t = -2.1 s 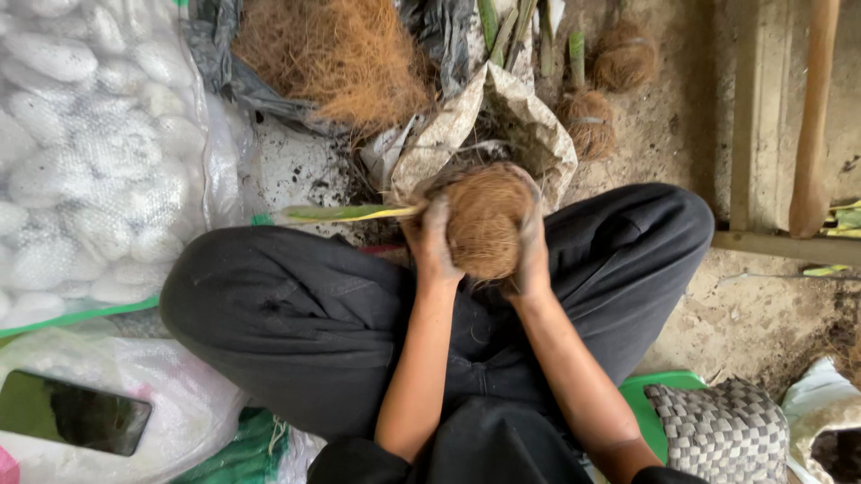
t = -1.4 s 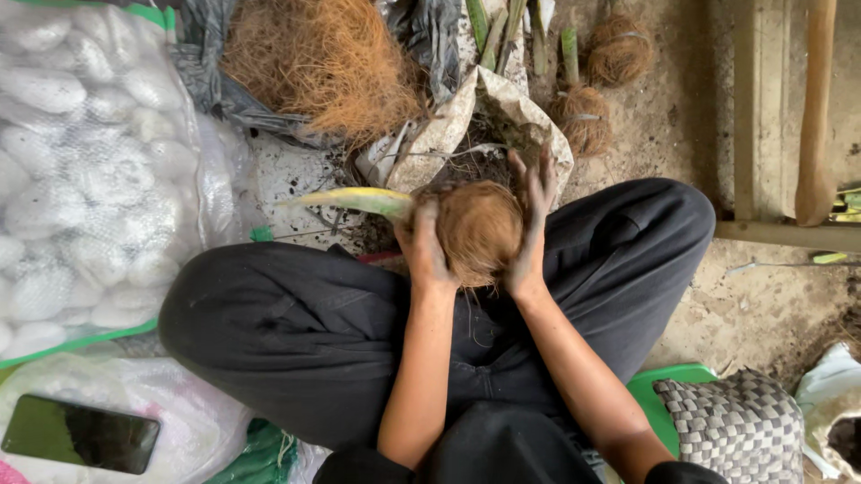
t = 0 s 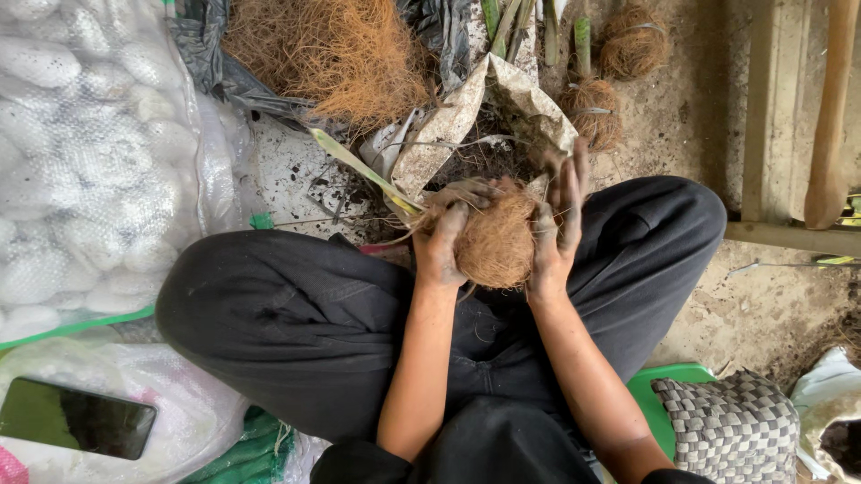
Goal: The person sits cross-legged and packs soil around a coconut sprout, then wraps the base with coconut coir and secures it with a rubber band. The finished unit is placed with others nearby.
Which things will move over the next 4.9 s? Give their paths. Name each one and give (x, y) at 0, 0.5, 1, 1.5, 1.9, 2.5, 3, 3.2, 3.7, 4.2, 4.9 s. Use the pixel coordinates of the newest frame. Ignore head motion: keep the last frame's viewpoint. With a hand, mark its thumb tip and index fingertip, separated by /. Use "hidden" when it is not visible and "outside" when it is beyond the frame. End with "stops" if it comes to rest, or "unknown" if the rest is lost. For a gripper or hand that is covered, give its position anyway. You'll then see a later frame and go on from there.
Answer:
coir-wrapped root ball with green leaf: (494, 235) (502, 239) (493, 224) (488, 220) (498, 230) (492, 230) (488, 228) (479, 223) (490, 233) (492, 233) (485, 226)
left hand: (459, 211)/(474, 193) (479, 217)/(492, 183) (445, 202)/(467, 178) (445, 202)/(455, 175) (465, 206)/(467, 183) (447, 194)/(459, 186) (450, 201)/(457, 184) (430, 192)/(439, 186) (449, 199)/(459, 185) (456, 197)/(464, 184) (432, 197)/(449, 187)
right hand: (540, 223)/(544, 174) (534, 220)/(517, 185) (497, 252)/(522, 192) (509, 261)/(535, 185) (530, 244)/(523, 179) (500, 269)/(525, 185) (501, 227)/(505, 175) (496, 241)/(501, 175) (504, 244)/(520, 178) (523, 227)/(511, 181) (509, 265)/(521, 182)

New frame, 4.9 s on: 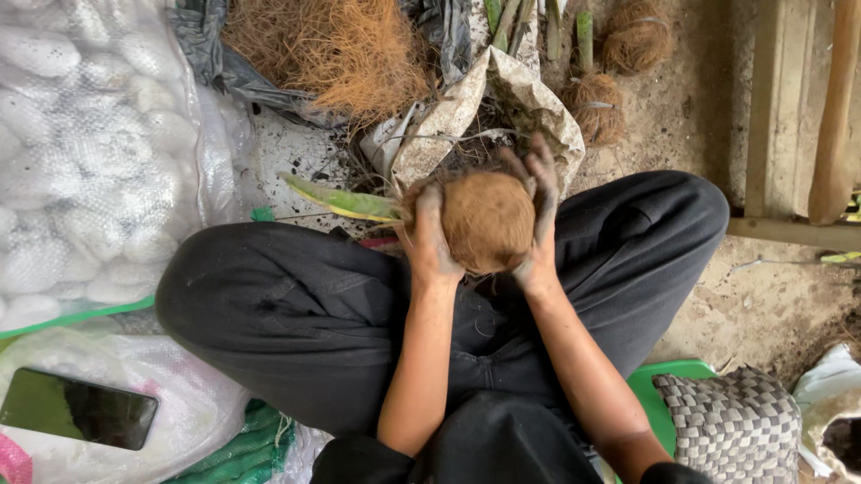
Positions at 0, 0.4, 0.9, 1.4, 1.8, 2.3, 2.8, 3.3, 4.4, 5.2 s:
coir-wrapped root ball with green leaf: (486, 221) (495, 230) (503, 235) (500, 233) (501, 233) (496, 227) (506, 231) (502, 231) (483, 224) (427, 258)
left hand: (433, 192)/(450, 182) (461, 205)/(470, 180) (468, 199)/(474, 182) (472, 197)/(477, 182) (475, 212)/(472, 179) (465, 209)/(474, 177) (477, 209)/(482, 180) (476, 213)/(480, 176) (434, 195)/(446, 181) (403, 272)/(402, 220)
right hand: (509, 260)/(522, 176) (519, 233)/(512, 178) (526, 227)/(520, 174) (531, 216)/(512, 177) (518, 235)/(520, 182) (496, 249)/(510, 198) (512, 235)/(521, 198) (516, 236)/(526, 192) (522, 240)/(517, 186) (562, 204)/(513, 147)

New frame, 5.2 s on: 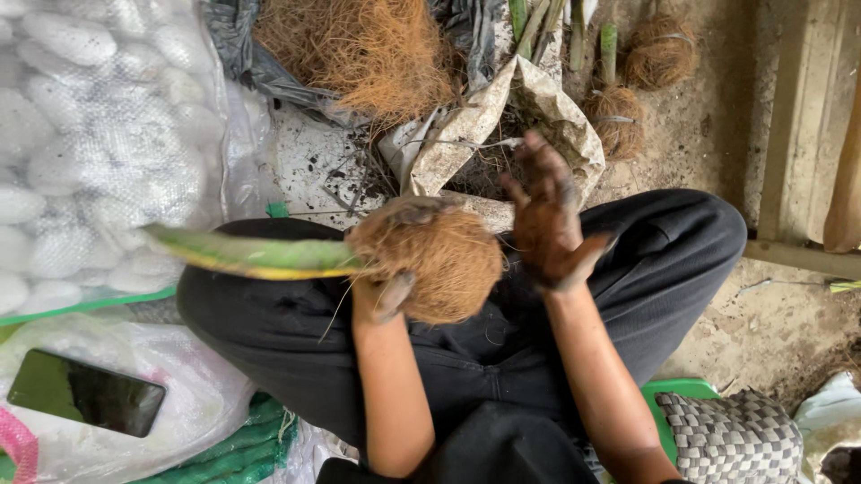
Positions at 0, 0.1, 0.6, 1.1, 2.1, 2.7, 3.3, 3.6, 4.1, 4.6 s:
coir-wrapped root ball with green leaf: (440, 263) (419, 266) (483, 264) (501, 257) (480, 255) (479, 250) (481, 256) (480, 259) (479, 255) (482, 244)
thin gray tying strip: (480, 145) (480, 145) (490, 156) (576, 162) (578, 128) (548, 252) (546, 250) (551, 248) (570, 246) (524, 198)
left hand: (415, 275)/(418, 223) (396, 276)/(386, 208) (478, 268)/(462, 167) (504, 236)/(505, 208) (481, 235)/(464, 194) (475, 229)/(467, 195) (485, 239)/(476, 202) (491, 242)/(477, 206) (481, 234)/(464, 194) (471, 211)/(444, 187)
right hand: (579, 217)/(532, 157) (554, 160)/(528, 130) (476, 161)/(470, 142) (685, 127)/(677, 128) (681, 116)/(696, 94) (538, 195)/(528, 159) (525, 216)/(516, 205) (534, 217)/(531, 218) (632, 134)/(627, 137) (569, 209)/(566, 193)

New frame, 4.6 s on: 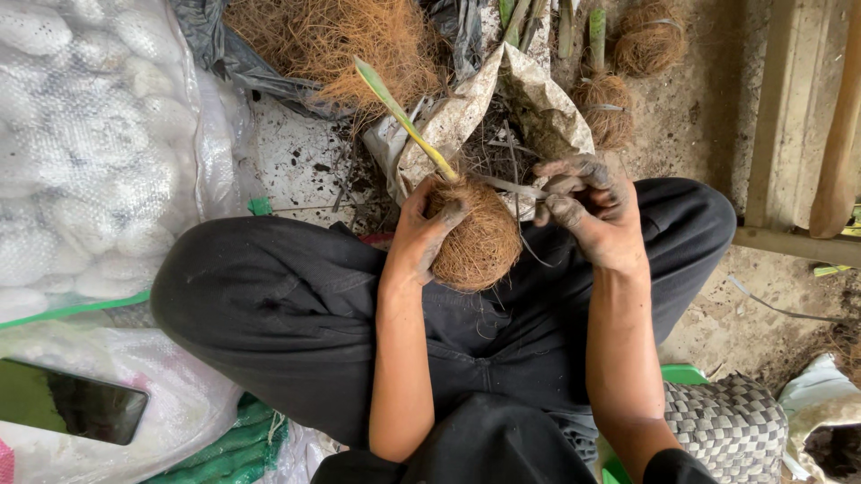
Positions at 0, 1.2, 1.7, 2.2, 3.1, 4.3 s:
coir-wrapped root ball with green leaf: (472, 237) (477, 233) (480, 240) (470, 217) (495, 244) (480, 208)
thin gray tying strip: (514, 190) (496, 201) (500, 193) (451, 167) (537, 220) (504, 172)
left hand: (460, 203)/(433, 179) (433, 187)/(433, 173) (443, 191)/(467, 178) (414, 162)/(424, 123) (488, 183)/(496, 192) (473, 158)/(469, 170)
right hand: (560, 200)/(556, 184) (551, 198)/(544, 184) (551, 172)/(558, 167) (472, 214)/(471, 196) (555, 178)/(558, 184) (549, 210)/(543, 192)

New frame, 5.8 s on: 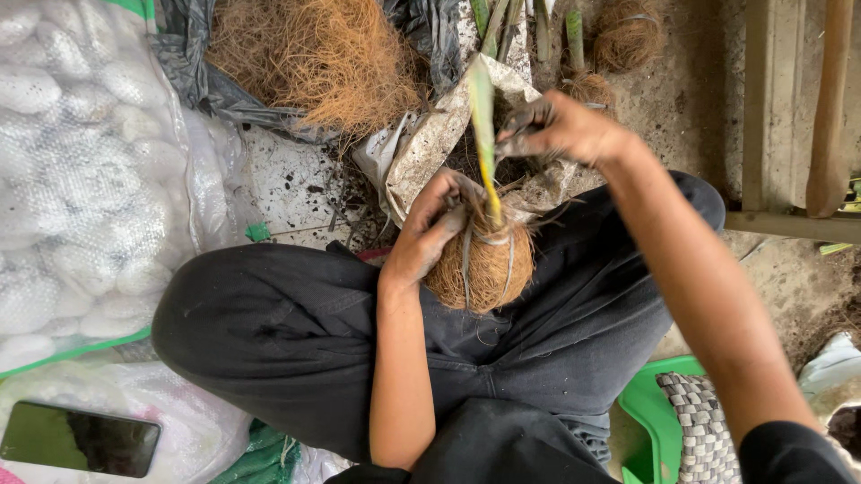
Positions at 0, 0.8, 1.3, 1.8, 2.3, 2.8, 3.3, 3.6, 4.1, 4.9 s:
coir-wrapped root ball with green leaf: (480, 259) (478, 183) (457, 193) (476, 207) (445, 186) (437, 179) (453, 183) (456, 184) (455, 180) (451, 189)
thin gray tying strip: (471, 242) (486, 196) (470, 220) (493, 219) (467, 206) (452, 210) (441, 193) (442, 191) (456, 191) (468, 188)
left hand: (470, 213)/(476, 205) (418, 216)/(420, 171) (455, 205)/(405, 188) (468, 224)/(441, 171) (446, 219)/(406, 177) (445, 205)/(393, 177) (462, 203)/(408, 174) (464, 207)/(418, 173) (457, 204)/(416, 170) (482, 206)/(443, 179)
right hand: (510, 153)/(507, 152) (554, 161)/(552, 158) (487, 201)/(497, 202) (537, 144)/(538, 150) (450, 239)/(448, 223) (497, 245)/(493, 245) (491, 199)/(493, 190) (484, 196)/(499, 191) (482, 203)/(493, 180) (507, 202)/(502, 169)

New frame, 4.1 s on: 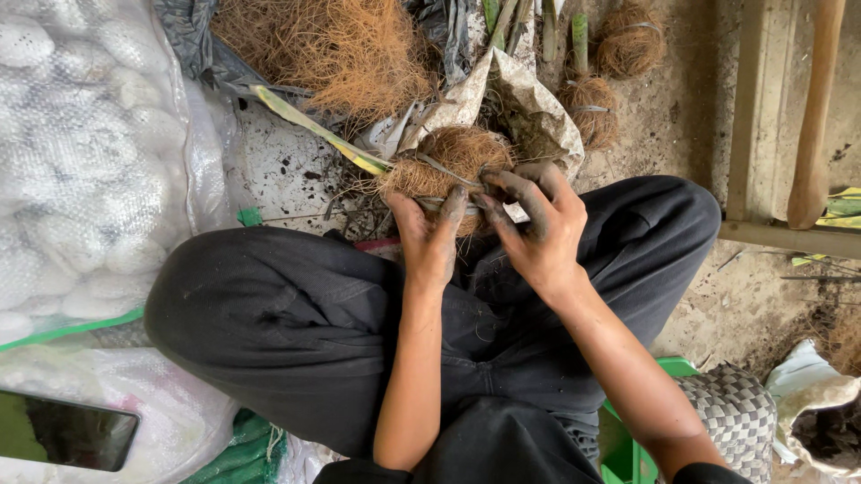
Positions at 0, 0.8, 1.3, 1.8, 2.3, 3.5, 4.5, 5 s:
coir-wrapped root ball with green leaf: (455, 175) (452, 183) (448, 182) (450, 181) (442, 180) (441, 178) (462, 184) (515, 207)
thin gray tying strip: (460, 186) (468, 183) (462, 180) (464, 177) (462, 177) (449, 178) (478, 204) (523, 221)
left hand: (456, 199)/(414, 163) (482, 202)/(445, 173) (467, 200)/(416, 168) (465, 202)/(423, 162) (459, 195)/(407, 165) (450, 204)/(394, 170) (455, 206)/(402, 173) (483, 209)/(461, 148)
right hand: (485, 198)/(498, 176) (508, 200)/(503, 166) (489, 214)/(493, 177) (496, 215)/(485, 174) (489, 199)/(491, 183) (480, 213)/(483, 195) (509, 249)/(510, 239) (574, 198)/(516, 190)

